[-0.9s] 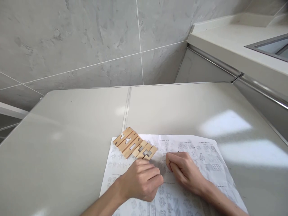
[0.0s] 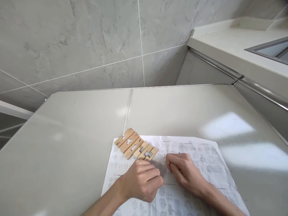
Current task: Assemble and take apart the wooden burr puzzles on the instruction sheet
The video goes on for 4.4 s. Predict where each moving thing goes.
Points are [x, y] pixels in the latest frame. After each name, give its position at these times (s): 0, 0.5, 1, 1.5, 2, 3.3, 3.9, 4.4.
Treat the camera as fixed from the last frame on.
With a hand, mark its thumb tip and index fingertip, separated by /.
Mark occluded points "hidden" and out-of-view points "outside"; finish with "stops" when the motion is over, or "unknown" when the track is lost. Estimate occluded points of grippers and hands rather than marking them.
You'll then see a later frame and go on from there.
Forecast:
bunch of brown notched wooden puzzle pieces: [129, 143] [129, 143] [130, 141] [130, 141] [128, 141] [190, 151] [187, 151] [183, 148]
left hand: [151, 176]/[150, 191] [128, 144]/[132, 153] [133, 144]/[125, 138] [133, 145]/[125, 144] [129, 145]/[122, 143] [188, 143]/[181, 139] [189, 151]/[178, 142] [179, 150]/[174, 138]
right hand: [173, 163]/[175, 173] [174, 163]/[175, 172] [175, 163]/[176, 171] [174, 163]/[176, 171] [174, 164]/[176, 172] [186, 132]/[176, 139] [187, 135]/[172, 149] [182, 138]/[170, 144]

